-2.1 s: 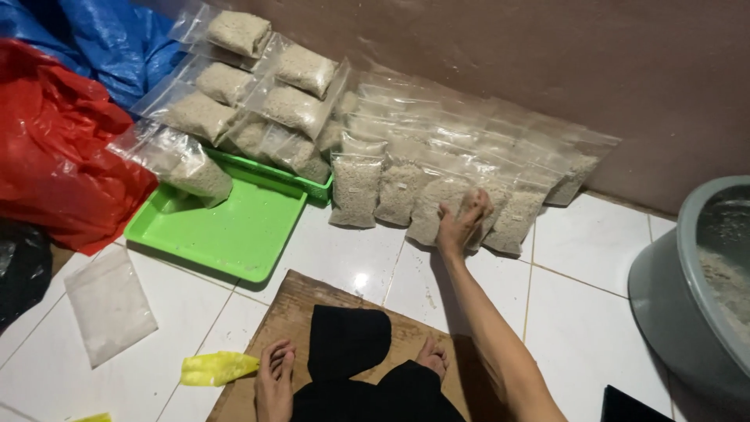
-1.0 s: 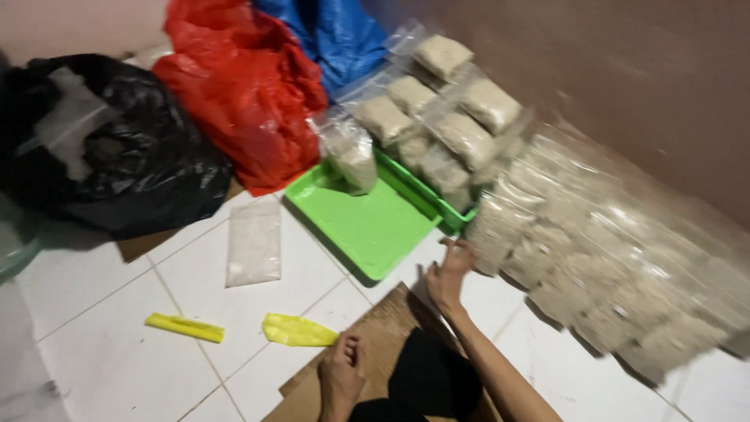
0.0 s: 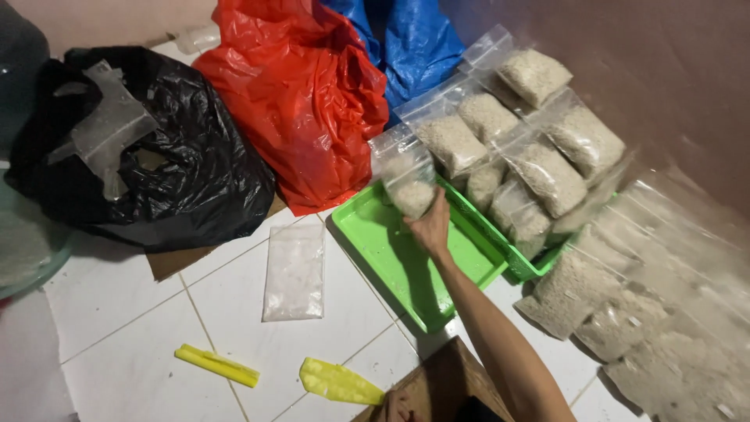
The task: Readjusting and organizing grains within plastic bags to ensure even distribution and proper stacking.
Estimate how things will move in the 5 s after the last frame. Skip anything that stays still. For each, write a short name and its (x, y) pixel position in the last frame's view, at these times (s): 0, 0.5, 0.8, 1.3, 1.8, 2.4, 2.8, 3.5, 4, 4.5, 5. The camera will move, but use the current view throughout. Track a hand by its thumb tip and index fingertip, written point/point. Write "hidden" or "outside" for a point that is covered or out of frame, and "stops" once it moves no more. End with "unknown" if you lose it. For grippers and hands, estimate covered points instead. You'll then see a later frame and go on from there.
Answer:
clear zip bag of grains: (409, 185) (429, 316) (447, 396) outside outside outside outside outside stops
left hand: (418, 407)/(408, 399) (403, 412)/(387, 380) outside/(412, 399) outside outside outside outside outside outside outside outside
right hand: (394, 213)/(431, 183) (419, 354)/(450, 307) outside/(470, 382) outside/(474, 400) outside outside outside outside outside outside outside

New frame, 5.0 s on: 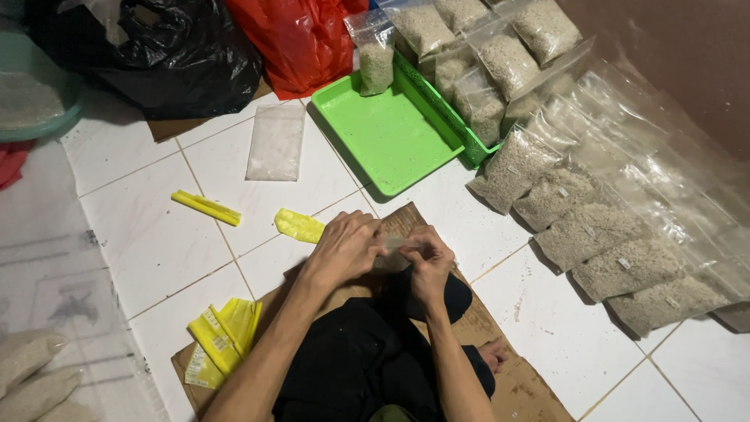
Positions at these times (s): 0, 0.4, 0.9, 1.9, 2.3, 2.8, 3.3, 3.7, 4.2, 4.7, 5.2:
clear zip bag of grains: (391, 254) (393, 254) (397, 253) (401, 237) (400, 230) (389, 233) (397, 237) (395, 239) (392, 241) (385, 238) (342, 234)
black cloth: (448, 297) (448, 297) (448, 297) (448, 297) (448, 297) (448, 297) (448, 297) (448, 297) (448, 297) (448, 297) (410, 279)
left hand: (378, 250)/(377, 237) (376, 241)/(383, 235) (380, 242)/(381, 244) (393, 225)/(392, 219) (389, 243)/(360, 224) (398, 263)/(356, 244) (403, 269)/(367, 243) (403, 270)/(367, 244) (394, 273)/(369, 244) (390, 264)/(356, 244) (370, 255)/(329, 228)
right hand: (395, 244)/(403, 247) (394, 243)/(401, 246) (400, 242)/(407, 241) (376, 273)/(385, 232) (396, 248)/(405, 226) (431, 212)/(450, 231) (424, 199)/(453, 176) (424, 203)/(447, 191) (395, 204)/(417, 216) (412, 202)/(447, 171) (424, 297)/(429, 253)

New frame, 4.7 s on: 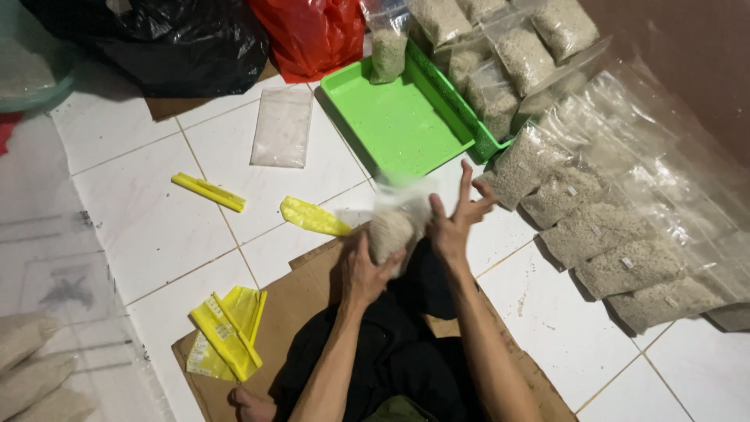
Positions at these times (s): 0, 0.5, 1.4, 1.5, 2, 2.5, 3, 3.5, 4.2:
clear zip bag of grains: (395, 227) (354, 223) (360, 200) (365, 199) (363, 196) (392, 230) (423, 210) (385, 193) (387, 182)
black cloth: (431, 285) (426, 270) (365, 234) (363, 236) (376, 221) (438, 200) (435, 244) (395, 230) (387, 208)
left hand: (401, 254)/(365, 233) (383, 245)/(340, 216) (360, 262)/(359, 248) (357, 264)/(361, 249) (355, 240)/(350, 225) (367, 238)/(368, 227) (407, 223)/(394, 201) (376, 252)/(389, 245) (376, 253)/(373, 228)
right hand: (427, 193)/(463, 162) (432, 287)/(439, 244) (371, 263)/(364, 228) (366, 258)/(359, 223) (388, 241)/(381, 205) (444, 199)/(450, 184) (447, 242)/(435, 228) (380, 263)/(378, 224) (374, 228)/(366, 193)

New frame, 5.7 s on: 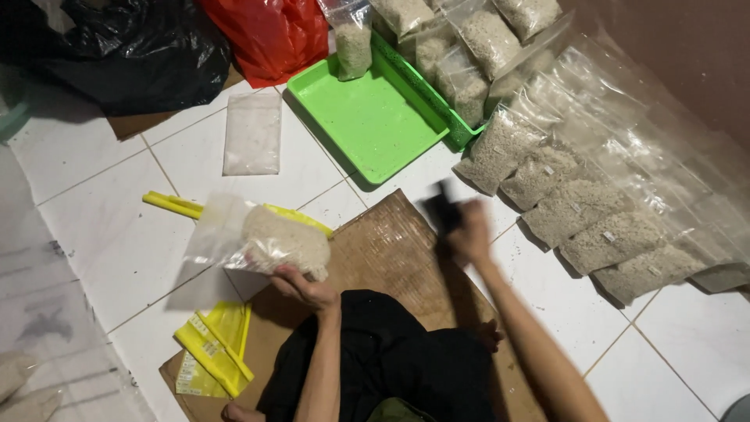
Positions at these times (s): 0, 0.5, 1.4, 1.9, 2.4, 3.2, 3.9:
clear zip bag of grains: (267, 241) (346, 201) (362, 225) (345, 221) (256, 245) (342, 239) (272, 244)
black cloth: (442, 212) (356, 237) (408, 201) (405, 246) (363, 283) (345, 219) (382, 231)
left hand: (281, 264)/(271, 250) (349, 259)/(353, 241) (346, 250)/(361, 236) (377, 247)/(359, 236) (294, 238)/(270, 246) (333, 253)/(336, 232) (283, 266)/(257, 257)
right hand: (456, 230)/(452, 210) (357, 271)/(354, 228) (419, 188)/(419, 181) (431, 221)/(420, 228) (379, 300)/(370, 289) (362, 226)/(348, 202) (401, 245)/(392, 236)

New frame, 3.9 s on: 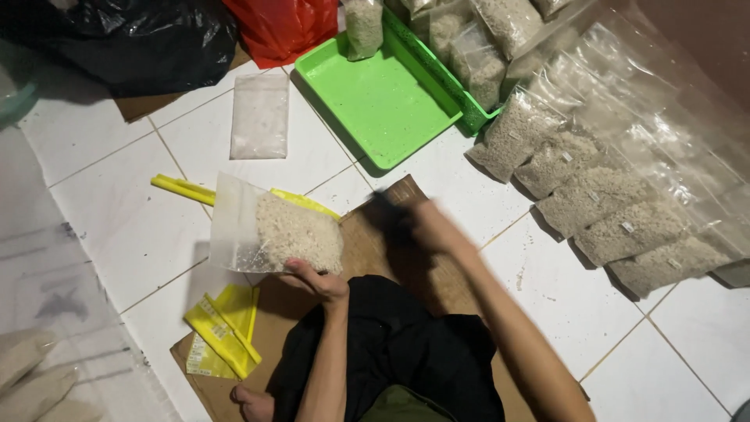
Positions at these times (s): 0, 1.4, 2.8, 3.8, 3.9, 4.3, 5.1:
clear zip bag of grains: (281, 232) (373, 225) (380, 229) (370, 236) (367, 234) (353, 233) (396, 211)
black cloth: (393, 217) (369, 201) (461, 265) stops
yellow sticker sheet with curled edge: (223, 335) (223, 335) (223, 335) (187, 370) (187, 371) (190, 341) (358, 214)
left hand: (293, 254)/(266, 245) (364, 239)/(379, 229) (367, 226)/(356, 217) (189, 356)/(170, 355) (183, 364)/(167, 354) (197, 320)/(177, 307) (362, 231)/(333, 217)
right hand: (413, 232)/(404, 222) (375, 220)/(371, 177) (392, 240)/(402, 234) (386, 241)/(393, 235) (384, 241)/(389, 236) (348, 251)/(350, 236) (370, 236)/(391, 211)

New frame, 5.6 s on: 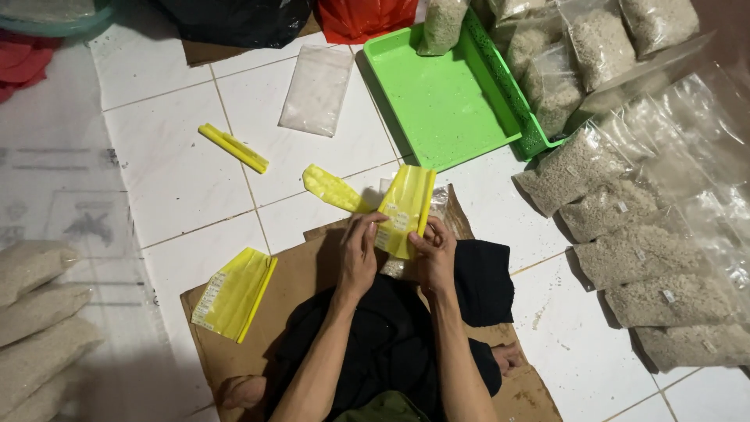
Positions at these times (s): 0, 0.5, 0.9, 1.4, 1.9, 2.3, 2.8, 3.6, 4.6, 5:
yellow sticker sheet with curled edge: (405, 211) (424, 214) (424, 213) (419, 217) (419, 218) (414, 217) stops
left hand: (373, 223)/(388, 218) (404, 228)/(400, 232) (408, 233)/(405, 232) (404, 231)/(401, 230) (402, 231)/(400, 231) (398, 231)/(397, 231) (400, 232)/(398, 231) stops
right hand: (409, 233)/(417, 219) (408, 230)/(423, 224) (406, 233)/(418, 227) (405, 234)/(410, 228) (404, 235)/(407, 229) (401, 235)/(404, 230) (402, 237)/(405, 230) (406, 233)/(415, 227) stops

